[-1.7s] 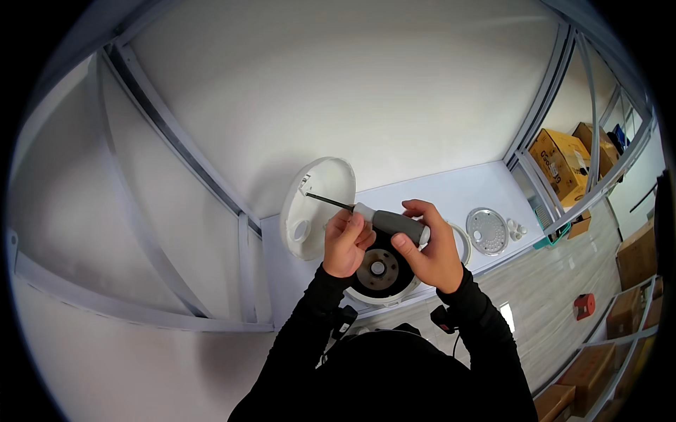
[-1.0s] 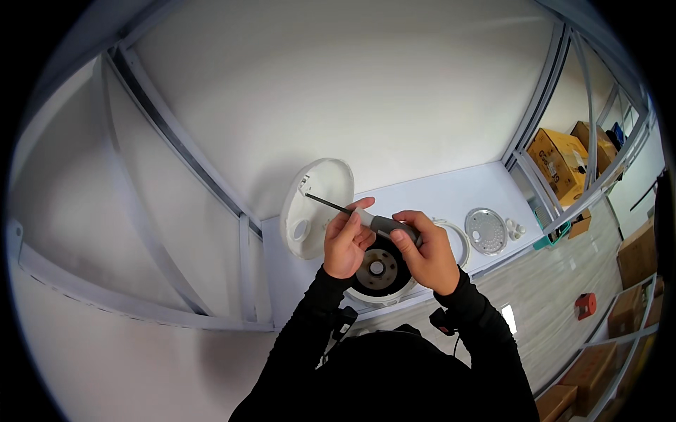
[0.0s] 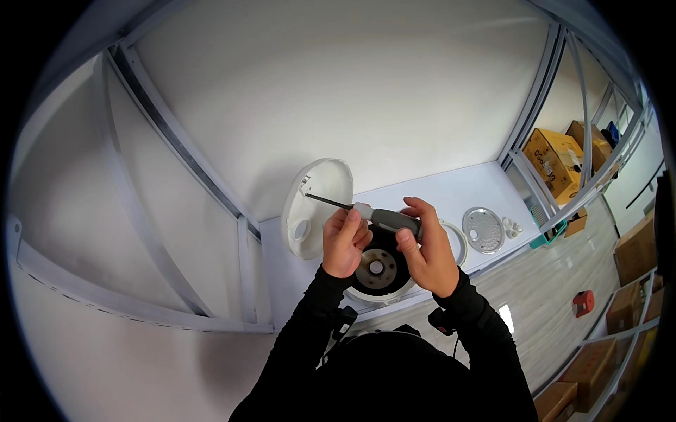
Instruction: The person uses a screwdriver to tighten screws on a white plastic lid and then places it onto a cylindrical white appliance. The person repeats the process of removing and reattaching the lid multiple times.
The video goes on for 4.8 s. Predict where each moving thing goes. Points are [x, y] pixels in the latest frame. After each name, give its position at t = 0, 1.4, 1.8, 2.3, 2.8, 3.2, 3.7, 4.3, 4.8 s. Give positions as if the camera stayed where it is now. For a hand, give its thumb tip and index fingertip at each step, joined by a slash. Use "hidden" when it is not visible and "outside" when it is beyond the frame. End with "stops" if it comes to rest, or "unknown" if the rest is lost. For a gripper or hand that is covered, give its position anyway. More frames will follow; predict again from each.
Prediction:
grey-handled screwdriver: [372, 214] [373, 222] [377, 222] [395, 221] [399, 224] [399, 221] [428, 208] [509, 189] [514, 207]
left hand: [351, 210]/[363, 214] [365, 225]/[373, 210] [361, 217]/[372, 205] [306, 200]/[329, 186] [305, 195]/[318, 186] [317, 197]/[328, 203] [352, 212]/[361, 226] [441, 239]/[447, 244] [434, 255]/[433, 260]
right hand: [396, 234]/[402, 213] [393, 243]/[401, 225] [397, 244]/[404, 228] [417, 245]/[426, 230] [423, 246]/[431, 231] [425, 242]/[432, 228] [452, 230]/[460, 216] [526, 203]/[528, 193] [530, 216]/[531, 207]

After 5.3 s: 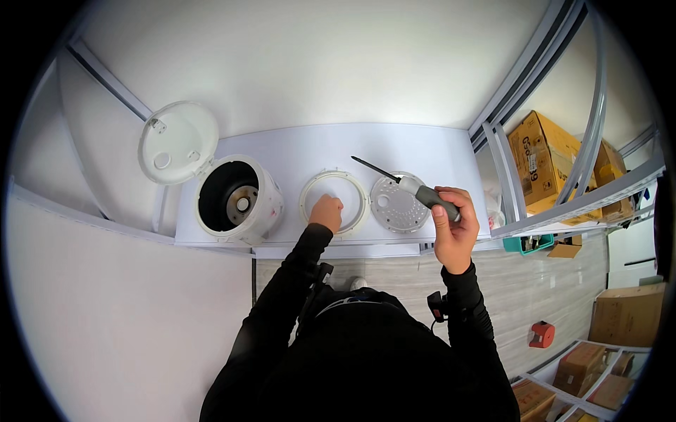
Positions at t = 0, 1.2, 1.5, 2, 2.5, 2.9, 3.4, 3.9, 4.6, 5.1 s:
grey-handled screwdriver: [410, 186] [392, 172] [379, 148] [267, 188] [237, 181] [242, 165] [268, 163] [272, 179] [273, 183] [272, 159]
curved white plastic handle: hidden hidden hidden hidden hidden [190, 137] [214, 175] [220, 185] [231, 186] [227, 176]
left hand: [337, 209]/[339, 209] [329, 203]/[333, 190] [313, 194]/[314, 183] [231, 197]/[225, 177] [168, 172]/[148, 155] [182, 184]/[175, 162] [201, 221]/[201, 205] [214, 217]/[207, 195] [221, 183]/[219, 157] [216, 196]/[205, 172]
right hand: [433, 207]/[440, 194] [419, 191]/[424, 178] [402, 173]/[398, 155] [287, 210]/[279, 197] [222, 198]/[230, 193] [221, 189]/[229, 181] [249, 184]/[260, 184] [261, 201]/[279, 203] [262, 203]/[282, 200] [260, 180]/[277, 178]

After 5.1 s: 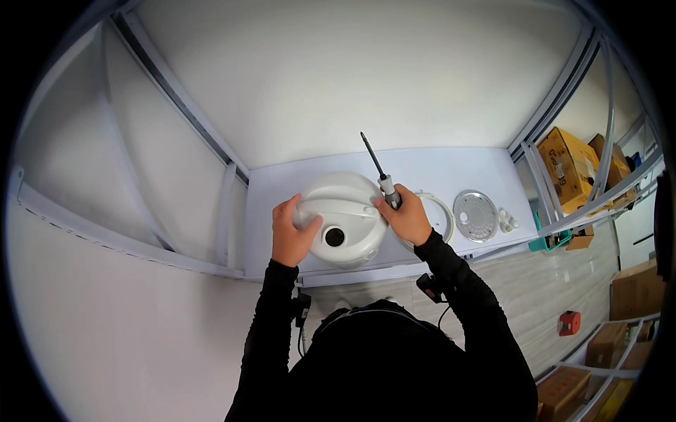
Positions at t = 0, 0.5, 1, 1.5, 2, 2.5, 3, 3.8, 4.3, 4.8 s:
grey-handled screwdriver: [384, 181] [354, 219] [369, 217] [370, 210] [353, 215] [321, 271] [330, 262] [380, 233] [401, 205] [379, 183]
white rice cooker with hinged lid: [342, 218] [341, 218] [339, 218] [339, 218] [339, 218] [336, 213] [341, 204] [358, 190] [359, 188] [338, 202]
curved white plastic handle: [338, 198] [336, 205] [332, 195] [327, 194] [256, 197] [276, 226] [303, 224] [299, 203] stops
left hand: [317, 220]/[300, 195] [322, 214]/[316, 199] [325, 204]/[314, 174] [311, 204]/[303, 185] [250, 221]/[244, 213] [280, 246]/[267, 234] [300, 252]/[297, 239] [333, 234]/[311, 200] [340, 218]/[327, 189] [345, 247]/[329, 225]
right hand: [376, 202]/[388, 199] [371, 223]/[369, 208] [374, 219]/[377, 206] [371, 214]/[372, 200] [356, 225]/[362, 213] [339, 258]/[332, 252] [350, 247]/[343, 245] [396, 227]/[395, 221] [386, 221]/[393, 206] [370, 200]/[372, 183]

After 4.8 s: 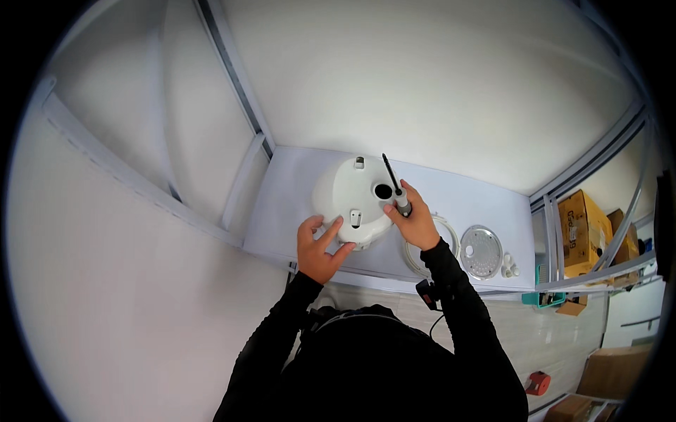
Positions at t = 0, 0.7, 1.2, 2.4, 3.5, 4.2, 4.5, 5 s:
grey-handled screwdriver: [399, 194] [389, 263] [363, 292] stops
left hand: [349, 246]/[340, 221] [344, 248]/[346, 217] [353, 243]/[356, 214] [359, 245]/[363, 216] [359, 246]/[362, 216] [357, 246]/[361, 217] [356, 269]/[357, 254] [365, 298]/[363, 304]
right hand: [386, 209]/[392, 192] [392, 284]/[398, 259] [360, 316]/[372, 296] [358, 311]/[368, 292] [364, 310]/[371, 291] [359, 314]/[364, 293] [358, 318]/[368, 299] [361, 317]/[377, 304]

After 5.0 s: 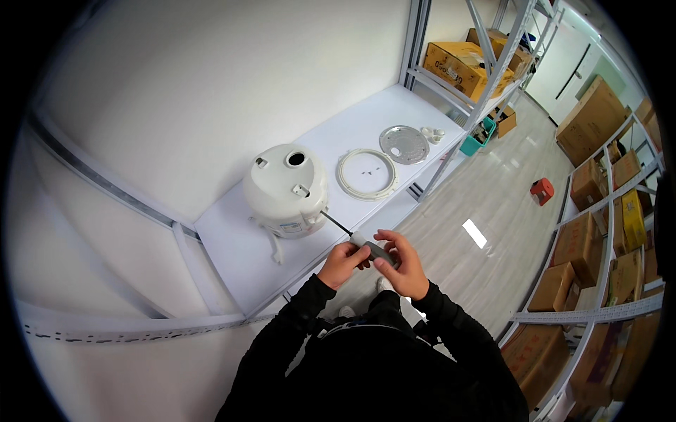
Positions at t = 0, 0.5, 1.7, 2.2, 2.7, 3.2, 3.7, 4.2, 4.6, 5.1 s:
left hand: [366, 247]/[369, 254] [360, 243]/[364, 248] [364, 243]/[367, 233] [364, 241]/[365, 240] [361, 247]/[365, 232] [358, 242]/[361, 231] [350, 242]/[357, 229] stops
right hand: [378, 257]/[378, 236] [371, 267]/[378, 244] [380, 254]/[378, 239] [381, 255]/[376, 239] [375, 260]/[372, 243] [375, 258]/[373, 241] [371, 255]/[363, 245] stops

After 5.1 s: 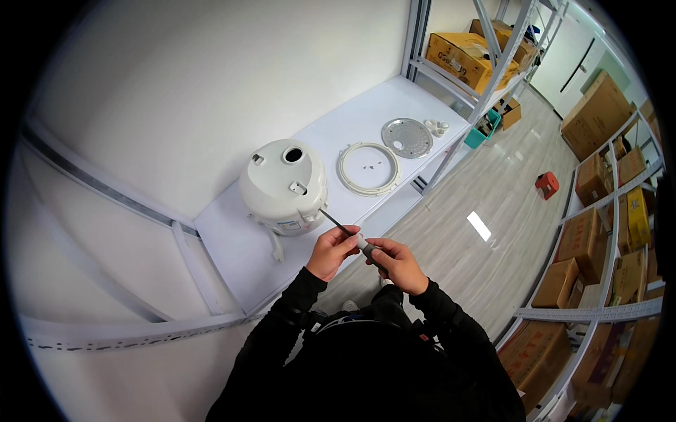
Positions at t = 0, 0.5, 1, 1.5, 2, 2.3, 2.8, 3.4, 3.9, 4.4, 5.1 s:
grey-handled screwdriver: [359, 241] [360, 239] [360, 238] [362, 239] [362, 240] [363, 239] [362, 241] [369, 243] [366, 220] [329, 216] [360, 174]
right hand: [373, 251]/[365, 241] [371, 256]/[369, 239] [380, 251]/[373, 239] [374, 258]/[374, 238] [374, 260]/[371, 241] [377, 254]/[374, 239] [379, 254]/[373, 242] [389, 255]/[382, 242] [392, 229]/[380, 216] [356, 225]/[343, 211] [352, 208]/[352, 193]

